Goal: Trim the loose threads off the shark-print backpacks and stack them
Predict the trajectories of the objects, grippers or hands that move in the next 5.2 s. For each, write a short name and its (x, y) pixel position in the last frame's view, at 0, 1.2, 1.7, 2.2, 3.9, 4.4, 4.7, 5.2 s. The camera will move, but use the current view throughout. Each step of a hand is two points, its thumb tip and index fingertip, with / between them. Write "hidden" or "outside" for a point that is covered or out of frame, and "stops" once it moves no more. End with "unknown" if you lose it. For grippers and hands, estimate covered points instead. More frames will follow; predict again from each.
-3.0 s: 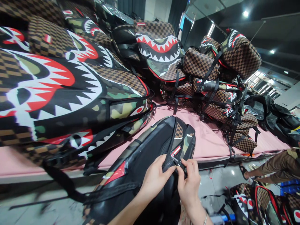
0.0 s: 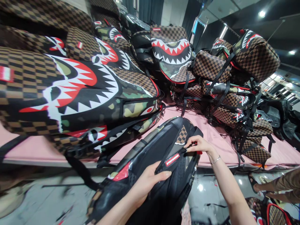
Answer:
checkered camo shark-print backpack: (152, 172) (153, 173) (153, 173) (153, 172) (166, 159) (169, 153) (186, 132) (200, 150)
black thread snips: (188, 147) (189, 146) (191, 146) (187, 149) (192, 161) (211, 165) (227, 168) (216, 171)
right hand: (188, 151)/(186, 149) (187, 153)/(186, 149) (190, 149)/(188, 146) (185, 154)/(184, 151) (189, 154)/(184, 159) unknown

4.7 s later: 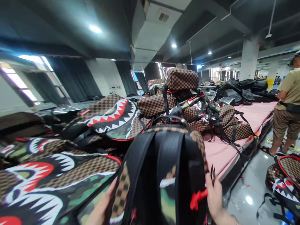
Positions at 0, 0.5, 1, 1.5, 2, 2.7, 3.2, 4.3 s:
checkered camo shark-print backpack: (157, 181) (164, 196) (170, 193) (171, 195) (165, 198) (182, 192) (172, 212) (173, 221)
black thread snips: (213, 175) (203, 189) (210, 178) (193, 169) (201, 179) (194, 159) (176, 185) (181, 197)
right hand: (206, 177)/(204, 167) (204, 199)/(202, 183) (208, 181)/(205, 175) (192, 173)/(192, 170) (193, 179)/(198, 172) (197, 163)/(191, 162) (186, 193)/(180, 183) (192, 205)/(188, 191)

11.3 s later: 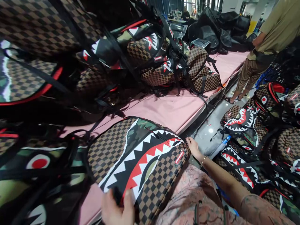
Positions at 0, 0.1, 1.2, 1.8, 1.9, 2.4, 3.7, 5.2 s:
checkered camo shark-print backpack: (138, 162) (138, 162) (133, 165) (129, 165) (129, 165) (128, 165) (135, 161) (132, 164)
black thread snips: hidden (191, 142) (193, 154) (190, 169) (190, 169) (190, 165) (189, 146) (188, 142)
left hand: (130, 186)/(118, 182) (134, 183)/(125, 176) (181, 141)/(181, 144) (171, 167)/(176, 164) (171, 167)/(176, 165) (168, 169)/(172, 167) (162, 193)/(167, 187) (177, 179)/(179, 183)
right hand: (187, 140)/(187, 140) (190, 143)/(190, 143) (191, 155)/(193, 157) (191, 173)/(190, 168) (190, 174)/(189, 168) (187, 166)/(187, 163) (187, 149)/(187, 149) (188, 145)/(187, 146)

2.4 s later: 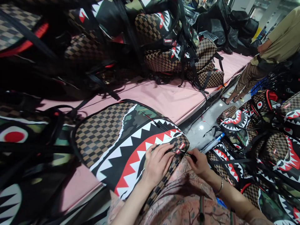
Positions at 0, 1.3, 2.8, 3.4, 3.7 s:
black thread snips: (190, 156) (190, 138) (189, 134) (189, 134) (186, 137)
left hand: (171, 157)/(174, 155) (164, 180)/(170, 174) (180, 168)/(181, 171) (168, 176)/(172, 177) (167, 176)/(170, 178)
right hand: (188, 157)/(187, 154) (188, 140)/(187, 140) (189, 137)/(187, 137) (188, 138)/(187, 138) (184, 142)/(183, 142)

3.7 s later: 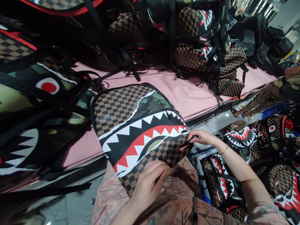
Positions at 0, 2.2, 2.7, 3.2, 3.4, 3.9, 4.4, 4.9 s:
black thread snips: (193, 138) (113, 164) (164, 150) (141, 160) (139, 157) (135, 155) (130, 155) (116, 126)
checkered camo shark-print backpack: hidden hidden (155, 122) (145, 127) (146, 125) (145, 125) (145, 125) (148, 125)
right hand: (190, 142)/(188, 142) (127, 162)/(110, 162) (164, 153)/(164, 149) (141, 166)/(139, 161) (138, 162)/(137, 158) (136, 159)/(135, 156) (128, 159)/(130, 156) (100, 139)/(115, 139)

